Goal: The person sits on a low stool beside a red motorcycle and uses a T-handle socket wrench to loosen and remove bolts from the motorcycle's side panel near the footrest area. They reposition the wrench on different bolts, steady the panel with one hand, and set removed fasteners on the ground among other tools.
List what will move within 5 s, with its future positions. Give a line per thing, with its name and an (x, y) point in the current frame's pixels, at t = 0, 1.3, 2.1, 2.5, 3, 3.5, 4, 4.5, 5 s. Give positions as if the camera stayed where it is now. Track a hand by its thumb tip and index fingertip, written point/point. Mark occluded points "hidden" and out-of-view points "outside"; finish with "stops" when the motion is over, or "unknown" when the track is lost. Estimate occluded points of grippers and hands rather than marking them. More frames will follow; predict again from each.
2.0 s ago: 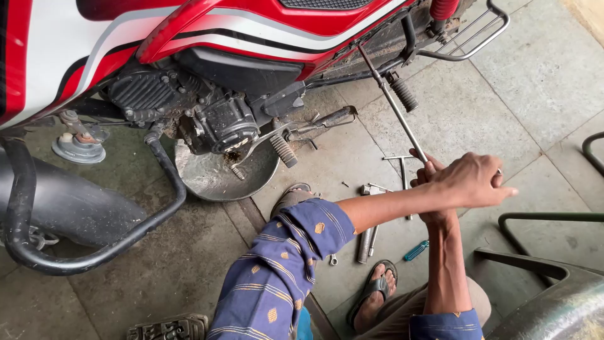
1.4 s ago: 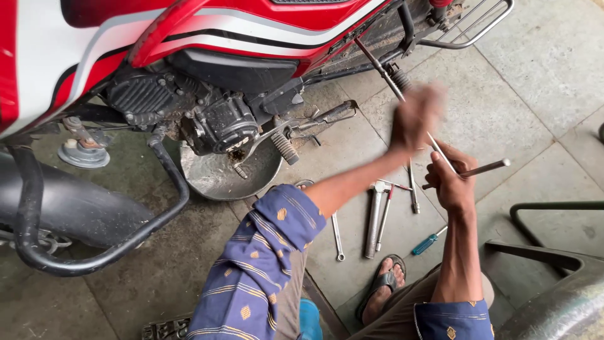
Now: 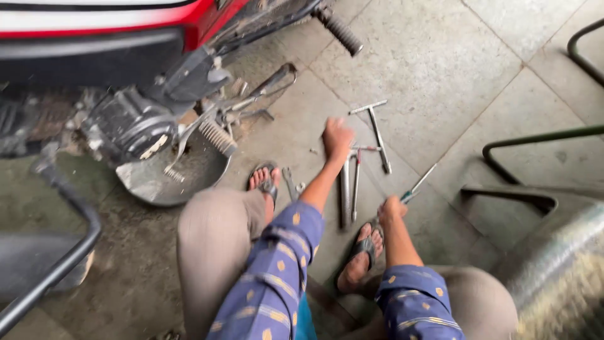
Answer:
teal-handled screwdriver: (412, 191) (356, 104) (306, 87) (303, 77) (297, 66) (302, 58) (289, 61) (303, 63) (310, 59)
left hand: (349, 130)/(340, 128) (337, 69)/(330, 54) (287, 33)/(277, 17) (277, 27)/(266, 12) (269, 20)/(266, 11) (283, 26)/(300, 24) (282, 29)/(297, 25) (267, 20)/(284, 20) (260, 27)/(250, 16)
right hand: (392, 197)/(390, 202) (372, 119)/(366, 127) (320, 106)/(320, 77) (319, 95)/(319, 66) (322, 67)/(314, 69) (312, 48)/(300, 76) (299, 77)/(310, 75) (312, 60)/(316, 84) (315, 56)/(328, 85)

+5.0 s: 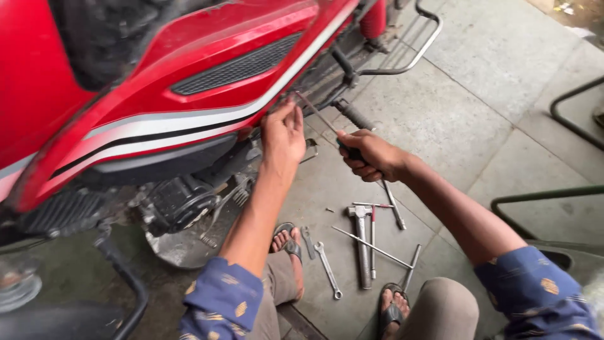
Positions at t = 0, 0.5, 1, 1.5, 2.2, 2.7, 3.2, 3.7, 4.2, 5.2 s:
long T-handle socket wrench: (374, 247) (374, 247) (374, 247) (374, 247) (374, 247) (374, 247) (374, 247) (374, 247) (374, 247) (382, 264)
teal-handled screwdriver: (338, 134) (341, 131) (330, 136) (330, 132) (329, 135) (322, 143) (337, 137) (431, 216) (434, 262) (433, 252)
dark metal screwdriver bit: (338, 229) (338, 229) (338, 229) (338, 229) (338, 229) (338, 229) (338, 229) (338, 229) (338, 229) (349, 171)
left hand: (289, 104)/(280, 96) (294, 113)/(268, 99) (296, 102)/(313, 100) (275, 91)/(252, 73) (270, 101)/(260, 111) (292, 112)/(307, 109) (289, 101)/(303, 97) (283, 99)/(297, 100) (289, 99)/(304, 103) (352, 245)/(354, 240)
right hand: (339, 129)/(351, 153) (337, 132)/(356, 157) (324, 144)/(341, 155) (333, 131)/(338, 154) (323, 138)/(336, 166) (319, 145)/(332, 173) (333, 143)/(347, 152) (421, 215)/(436, 235) (427, 268)/(441, 268) (362, 244)/(362, 238)

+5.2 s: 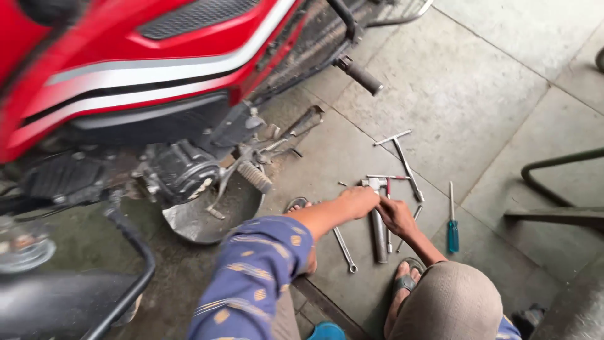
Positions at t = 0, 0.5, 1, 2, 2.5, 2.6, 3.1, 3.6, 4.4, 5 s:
long T-handle socket wrench: (394, 222) (398, 215) (377, 186) stops
short T-handle socket wrench: (407, 168) (407, 168) (407, 168) (407, 168) (407, 168) (407, 168) (407, 168) (407, 168) (411, 167) (422, 176)
dark metal screwdriver bit: (358, 135) (361, 93) (308, 47) (300, 43) (300, 43) (301, 43) (310, 45) (305, 41) stops
left hand: (365, 208)/(368, 203) (365, 93)/(364, 94) (305, 39)/(312, 42) (298, 39)/(305, 44) (299, 39)/(306, 43) (298, 39)/(305, 44) (301, 37)/(311, 46) (302, 35)/(311, 43) (307, 35)/(318, 45) (304, 32)/(315, 40)
right hand: (375, 206)/(376, 201) (367, 199)/(373, 200) (361, 77)/(357, 64) (310, 55)/(312, 51) (310, 55)/(312, 50) (310, 53)/(311, 50) (312, 50)/(311, 55) (356, 81)/(361, 94) (411, 194)/(420, 198) (409, 178)/(409, 174)

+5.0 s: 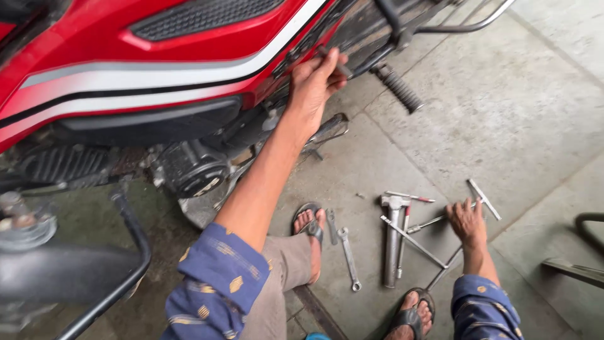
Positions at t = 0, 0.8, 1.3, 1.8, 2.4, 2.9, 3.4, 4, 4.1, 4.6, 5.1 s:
short T-handle socket wrench: (447, 215) (438, 175) (373, 176) (323, 144) (330, 142) (327, 142) (320, 131) (318, 138) (343, 154) (398, 197) (431, 187)
dark metal screwdriver bit: (335, 62) (329, 61) (326, 65) (326, 65) (326, 66) (322, 62) (323, 62) (321, 61) (326, 67) (326, 59) (329, 61)
left hand: (335, 52)/(347, 61) (329, 46)/(338, 59) (324, 53)/(333, 64) (325, 54)/(334, 65) (324, 53)/(333, 65) (323, 50)/(332, 61) (323, 52)/(333, 63) (322, 51)/(330, 63) (321, 50)/(330, 63) (325, 48)/(336, 60) (325, 47)/(336, 61)
right hand: (432, 210)/(433, 204) (450, 206)/(435, 177) (359, 191)/(382, 171) (321, 151)/(345, 132) (325, 152)/(347, 136) (323, 151)/(346, 134) (315, 146)/(336, 125) (317, 152)/(331, 129) (343, 158)/(366, 138) (391, 178)/(389, 193) (424, 176)/(414, 184)

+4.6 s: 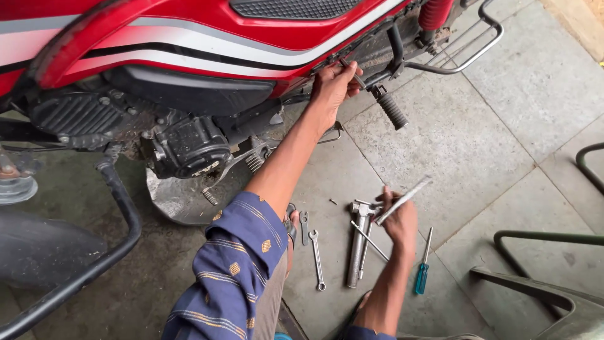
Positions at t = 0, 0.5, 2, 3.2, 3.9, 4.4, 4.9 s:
short T-handle socket wrench: (392, 204) (416, 199) (337, 135) (343, 147) (392, 222) (370, 239) (370, 239)
right hand: (385, 188)/(379, 202) (409, 191)/(398, 199) (358, 130)/(365, 118) (367, 137)/(375, 124) (406, 222)/(408, 213) (399, 245)/(402, 239) (381, 248)/(384, 243)

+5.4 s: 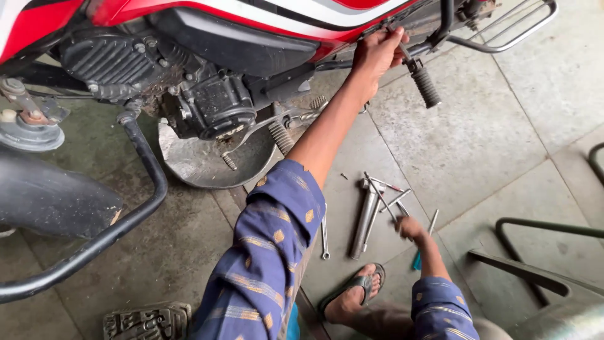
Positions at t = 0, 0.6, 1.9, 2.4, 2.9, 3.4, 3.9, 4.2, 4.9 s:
long T-handle socket wrench: (382, 200) (465, 148) (442, 132) (435, 126) (439, 129) (448, 137) (454, 135) (453, 142) (452, 124)
left hand: (403, 26)/(409, 39) (399, 27)/(404, 42) (397, 33)/(402, 44) (399, 31)/(403, 45) (405, 33)/(409, 46) (405, 36)/(410, 50) (452, 105)/(420, 102) (447, 99)/(418, 99) (388, 34)/(395, 35)
right hand: (395, 230)/(393, 226) (505, 194)/(494, 188) (476, 170)/(467, 165) (464, 162)/(453, 155) (462, 170)/(453, 160) (482, 169)/(460, 156) (478, 159)/(466, 163) (466, 161)/(447, 155) (463, 166)/(442, 154)

